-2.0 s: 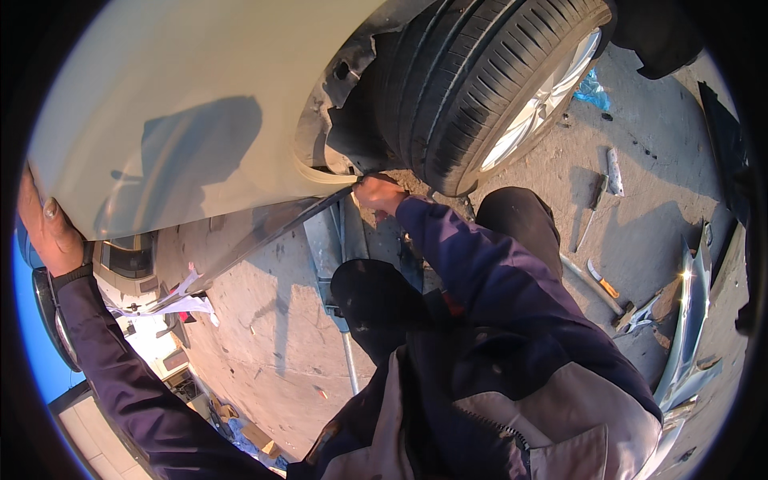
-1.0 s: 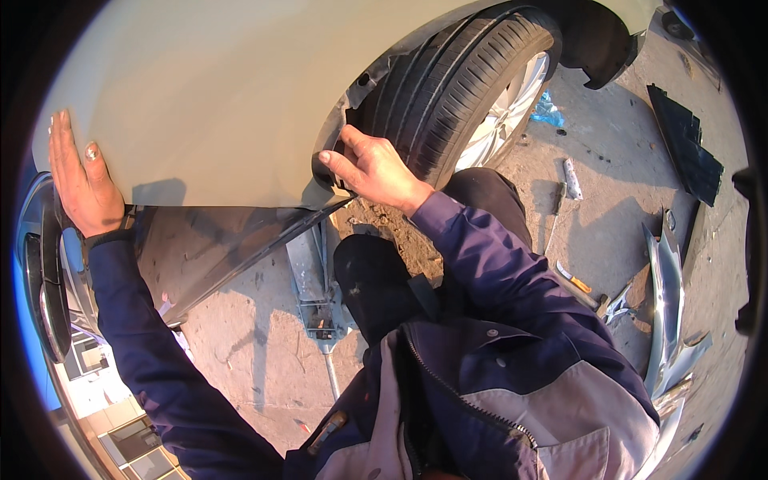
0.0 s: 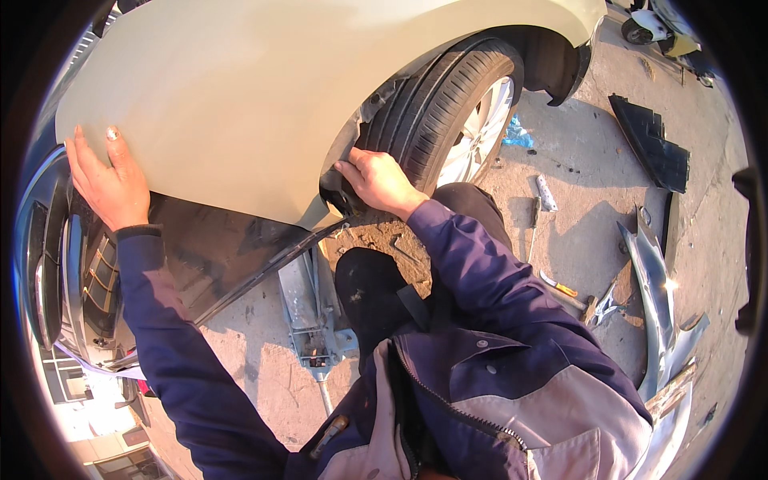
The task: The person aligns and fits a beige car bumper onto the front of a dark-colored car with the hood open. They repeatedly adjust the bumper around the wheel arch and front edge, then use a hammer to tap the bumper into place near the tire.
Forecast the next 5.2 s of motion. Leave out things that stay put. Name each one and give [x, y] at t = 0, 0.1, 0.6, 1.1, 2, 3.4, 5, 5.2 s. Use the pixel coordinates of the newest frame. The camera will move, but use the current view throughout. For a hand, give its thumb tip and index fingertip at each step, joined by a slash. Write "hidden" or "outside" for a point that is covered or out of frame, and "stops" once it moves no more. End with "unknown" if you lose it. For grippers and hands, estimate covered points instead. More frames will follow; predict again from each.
beige car fender panel: [246, 90] [245, 91] [242, 94] [250, 87] [260, 92] [249, 111] [236, 138] [235, 122]
left hand: [115, 126]/[84, 122] [118, 132]/[81, 138] [346, 208]/[330, 178] [372, 191]/[332, 161] [361, 187]/[322, 171] [352, 179]/[313, 171] [372, 189]/[325, 183] [368, 190]/[325, 180]
right hand: [337, 168]/[353, 169] [338, 169]/[354, 170] [351, 166]/[367, 166] [374, 157]/[380, 149] [429, 59]/[407, 73] [428, 49]/[409, 56] [355, 228]/[351, 228] [349, 224]/[345, 224]

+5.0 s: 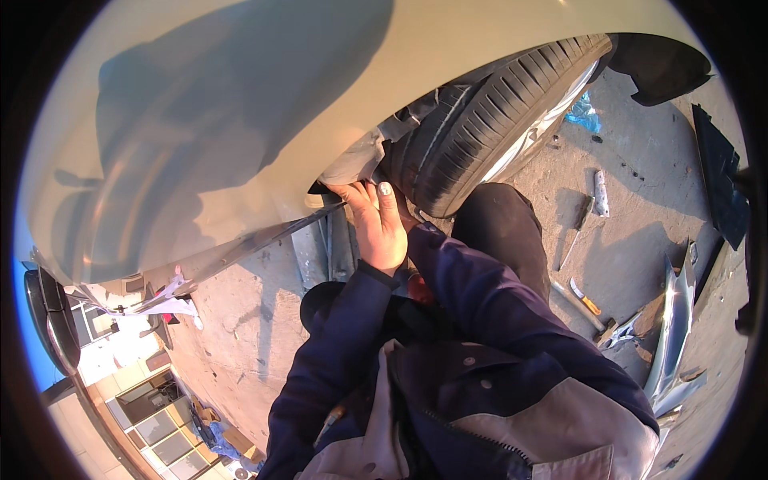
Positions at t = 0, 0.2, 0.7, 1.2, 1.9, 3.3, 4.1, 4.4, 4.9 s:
beige car fender panel: [222, 108] [223, 86] [207, 77] [192, 87] [200, 32] outside outside outside outside
left hand: [387, 183]/[329, 168] [380, 187]/[327, 167] [369, 192]/[321, 170] [353, 183]/[313, 170] [353, 159]/[326, 168] [341, 173]/[324, 182] [342, 172]/[321, 171] stops
right hand: [374, 197]/[371, 194] [368, 192]/[363, 190] [372, 184]/[367, 191] [369, 201]/[368, 201] [349, 212]/[349, 210] [357, 232]/[356, 226] [361, 232]/[354, 224] [362, 233]/[355, 223] [365, 240]/[355, 226]

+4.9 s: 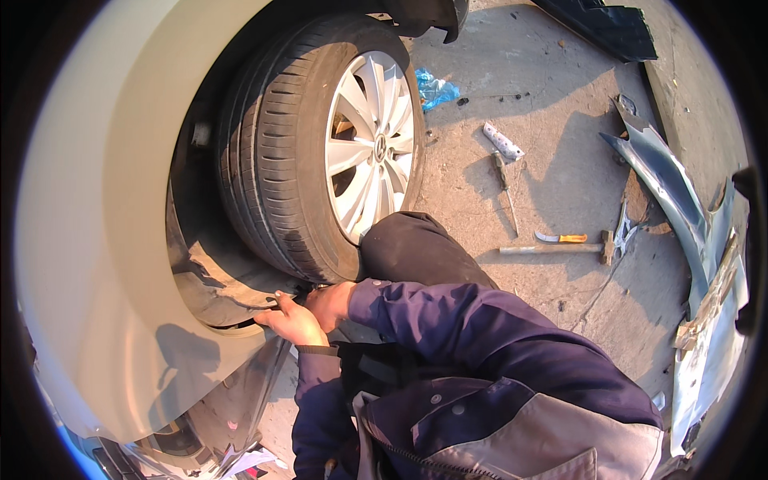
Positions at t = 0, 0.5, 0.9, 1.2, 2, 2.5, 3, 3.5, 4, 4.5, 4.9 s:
beige car fender panel: [98, 210] [93, 220] [90, 239] [85, 248] [82, 257] [121, 290] [170, 350] stops
left hand: [275, 293]/[266, 300] [277, 291]/[263, 300] [277, 292]/[265, 296] [280, 292]/[281, 292] [299, 305]/[259, 296] [307, 322]/[276, 308] [319, 334]/[333, 316] [344, 311]/[351, 297] [362, 303]/[366, 295] stops
right hand: [324, 331]/[315, 325] [320, 332]/[310, 326] [321, 333]/[309, 326] [322, 328]/[315, 322] [325, 327]/[321, 327] [331, 325]/[333, 321] [335, 318]/[334, 314] [348, 329]/[338, 323] [340, 301]/[322, 298] [344, 297]/[332, 297] [346, 299]/[335, 298]

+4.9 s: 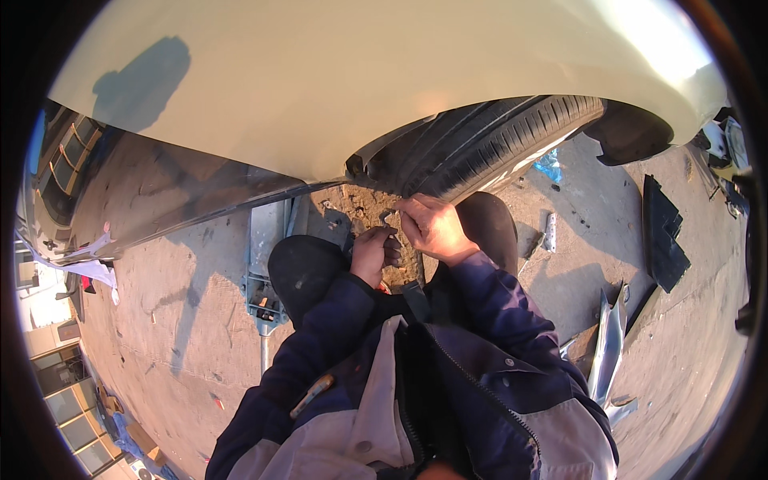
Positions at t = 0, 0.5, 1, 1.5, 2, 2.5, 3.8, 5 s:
left hand: [386, 228]/[394, 231] [387, 229]/[390, 231] [390, 230]/[392, 232] [388, 232]/[391, 233] [390, 233]/[392, 234] [390, 234]/[392, 235] [379, 225]/[389, 224] [460, 180]/[470, 158]
right hand: [405, 217]/[400, 207] [403, 222]/[398, 212] [401, 224]/[398, 215] [461, 455]/[428, 469] outside outside [391, 238]/[389, 228] [474, 230]/[469, 225]

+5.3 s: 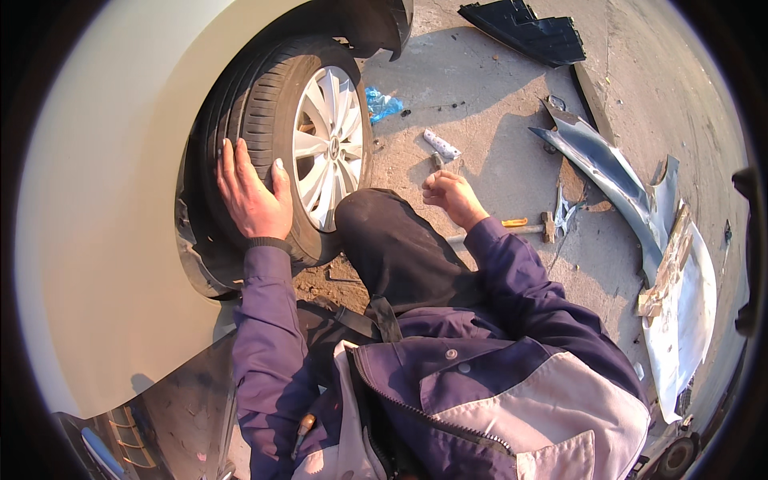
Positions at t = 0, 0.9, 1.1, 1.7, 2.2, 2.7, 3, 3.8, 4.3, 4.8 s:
right hand: [433, 182]/[431, 184] [460, 229]/[458, 231] [453, 224]/[451, 226] [462, 226]/[459, 225] [465, 223]/[463, 221] [444, 182]/[451, 174] [447, 184]/[452, 174] [450, 186]/[455, 174] stops

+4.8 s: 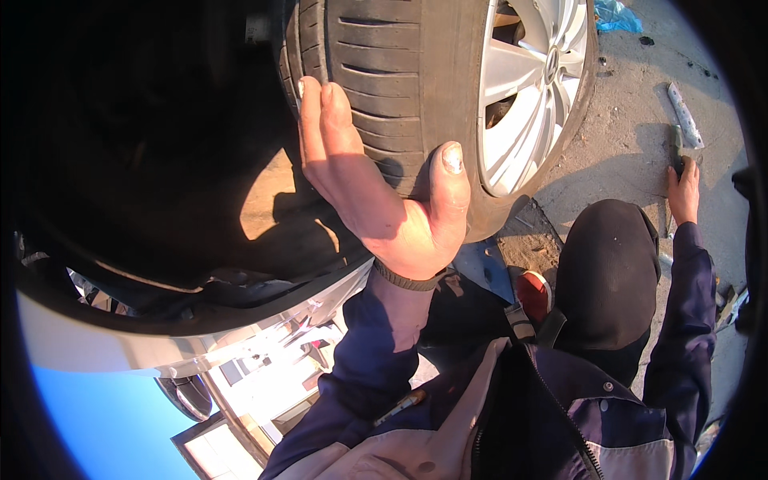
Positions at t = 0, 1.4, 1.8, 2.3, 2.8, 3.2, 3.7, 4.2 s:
long screwdriver with dark handle: [677, 162] [681, 221] [682, 231] [679, 231] [676, 231] [691, 246] [688, 241] [689, 238]
left hand: [453, 144]/[332, 89] [456, 117]/[344, 70] [467, 121]/[350, 72] [463, 124]/[346, 74] [458, 123]/[343, 75] [454, 124]/[342, 75] [451, 125]/[341, 77] [466, 131]/[348, 78]
right hand: [674, 166]/[683, 156] [670, 223]/[679, 222] [667, 222]/[678, 226] [665, 225]/[677, 226] [666, 232]/[671, 234] [685, 244]/[691, 248] stops

